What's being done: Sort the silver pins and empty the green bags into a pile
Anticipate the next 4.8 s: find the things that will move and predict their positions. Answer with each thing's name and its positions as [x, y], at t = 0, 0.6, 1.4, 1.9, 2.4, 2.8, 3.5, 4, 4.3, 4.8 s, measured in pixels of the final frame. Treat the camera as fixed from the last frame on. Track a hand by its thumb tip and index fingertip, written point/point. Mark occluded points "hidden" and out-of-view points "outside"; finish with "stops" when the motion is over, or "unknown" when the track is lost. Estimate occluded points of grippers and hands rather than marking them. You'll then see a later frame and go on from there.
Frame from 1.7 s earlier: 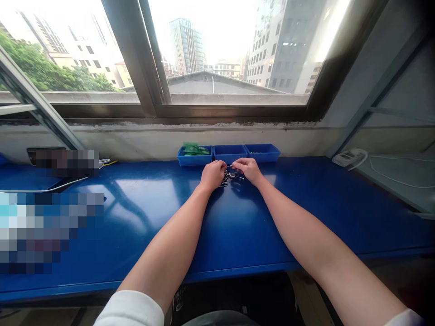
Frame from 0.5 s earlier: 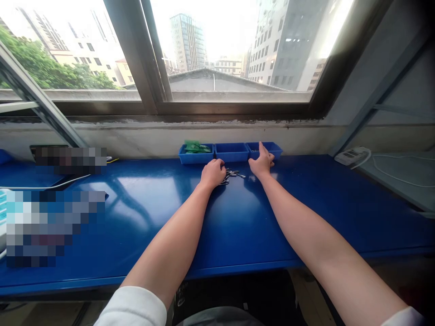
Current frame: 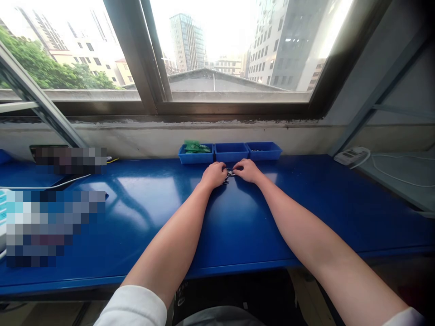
silver pin: hidden hidden [230, 163] [243, 149] hidden hidden hidden hidden hidden hidden
right hand: [235, 171]/[232, 170] [234, 165]/[233, 170] [235, 162]/[232, 163] [242, 159]/[241, 149] [240, 163]/[239, 153] [232, 171]/[230, 171] [233, 164]/[234, 171] [233, 163]/[234, 164] [238, 160]/[237, 159] [244, 163]/[252, 149]

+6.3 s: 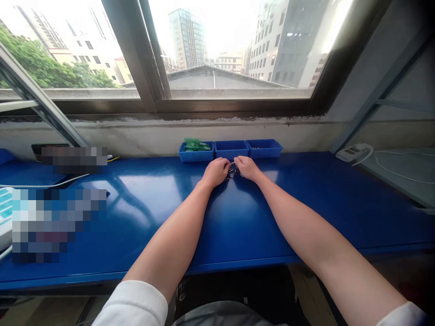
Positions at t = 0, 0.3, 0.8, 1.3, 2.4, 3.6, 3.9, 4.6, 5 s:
silver pin: [232, 163] [231, 161] [247, 145] hidden hidden hidden hidden hidden hidden
silver pin: hidden hidden hidden hidden [230, 168] [232, 154] hidden hidden hidden
left hand: [230, 164]/[231, 167] [228, 163]/[228, 167] [227, 163]/[225, 158] [226, 166]/[226, 162] [228, 168]/[227, 168] [228, 162]/[226, 157] [227, 164]/[226, 162] [229, 167]/[227, 168] [228, 169]/[228, 169]
right hand: [235, 158]/[237, 167] [233, 159]/[233, 161] [248, 153]/[248, 145] [245, 159]/[251, 145] [232, 168]/[233, 170] [238, 157]/[235, 150] [250, 156]/[262, 140] [250, 156]/[254, 150] [232, 170]/[231, 165]

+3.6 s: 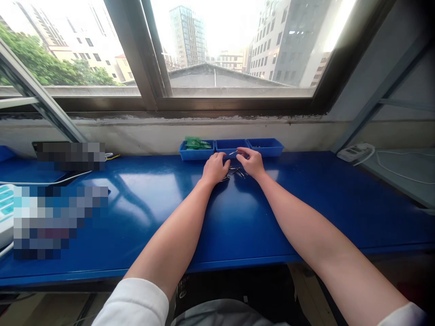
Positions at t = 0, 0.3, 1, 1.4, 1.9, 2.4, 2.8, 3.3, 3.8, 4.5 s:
silver pin: hidden hidden hidden hidden hidden [232, 163] [230, 161] [240, 148] hidden hidden
left hand: [229, 160]/[227, 155] [228, 163]/[226, 161] [230, 166]/[227, 166] [229, 167]/[228, 167] [229, 167]/[229, 168] [230, 162]/[230, 167] [229, 162]/[228, 167] [232, 165]/[229, 163] stops
right hand: [239, 155]/[236, 149] [251, 155]/[263, 139] [251, 154]/[255, 149] [232, 169]/[232, 164] [233, 167]/[234, 168] [234, 160]/[235, 166] [233, 163]/[231, 162] [242, 153]/[241, 147] [243, 159]/[245, 145] [234, 166]/[232, 162]

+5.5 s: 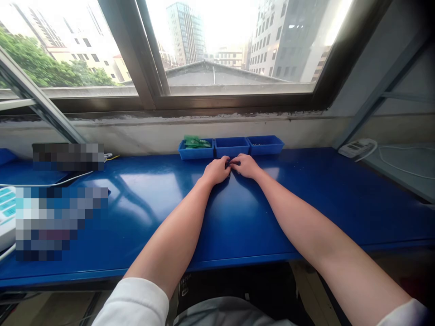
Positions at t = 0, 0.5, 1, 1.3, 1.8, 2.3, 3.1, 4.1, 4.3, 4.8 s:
silver pin: hidden hidden hidden [227, 161] [230, 156] [251, 142] hidden hidden hidden hidden
left hand: [230, 167]/[231, 160] [229, 167]/[233, 164] [230, 161]/[234, 161] [228, 155]/[229, 156] [227, 153]/[224, 158] [224, 155]/[224, 158] [235, 168]/[231, 165] [234, 163]/[234, 167] stops
right hand: [232, 165]/[229, 165] [232, 165]/[231, 165] [231, 166]/[229, 162] [227, 165]/[227, 162] [231, 157]/[230, 157] [254, 144]/[254, 141] [251, 154]/[260, 140] [232, 165]/[232, 167] stops

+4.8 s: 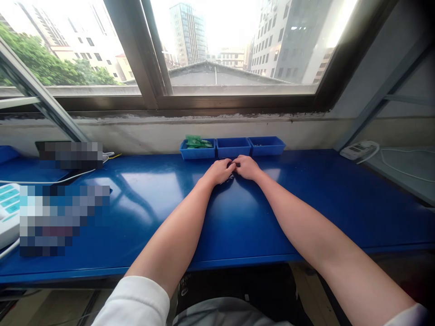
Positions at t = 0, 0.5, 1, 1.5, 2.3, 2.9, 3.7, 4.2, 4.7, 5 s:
left hand: [235, 164]/[235, 167] [234, 165]/[235, 167] [230, 161]/[234, 160] [229, 159]/[233, 157] [228, 160]/[229, 159] [229, 160]/[231, 159] [229, 160]/[228, 150] [228, 162]/[227, 156] [229, 163]/[229, 164] [229, 163]/[229, 165]
right hand: [233, 167]/[232, 169] [234, 166]/[233, 168] [234, 159]/[234, 162] [233, 160]/[233, 159] [256, 151]/[257, 143] [239, 157]/[236, 151] [236, 159]/[233, 148] [237, 164]/[239, 146] [235, 163]/[238, 160] [235, 165]/[238, 165]

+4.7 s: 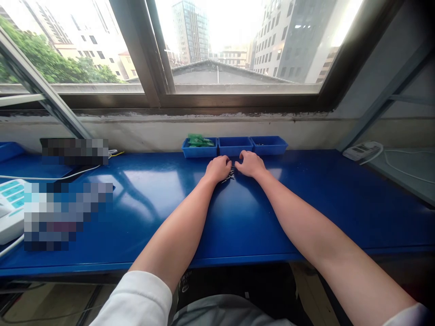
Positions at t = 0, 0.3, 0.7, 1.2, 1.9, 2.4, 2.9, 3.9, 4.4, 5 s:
left hand: [230, 162]/[230, 163] [231, 162]/[230, 164] [231, 162]/[231, 164] [231, 162]/[231, 164] [231, 161]/[230, 165] [231, 156]/[234, 155] [232, 159]/[234, 160] [227, 157]/[229, 151] [228, 160]/[229, 156] [232, 165]/[232, 165]
right hand: [237, 162]/[240, 159] [236, 164]/[240, 164] [234, 163]/[235, 165] [233, 163]/[234, 162] [234, 162]/[235, 164] [233, 155]/[235, 158] [233, 154]/[236, 158] [239, 155]/[236, 153] [250, 155]/[256, 140] [239, 166]/[244, 165]

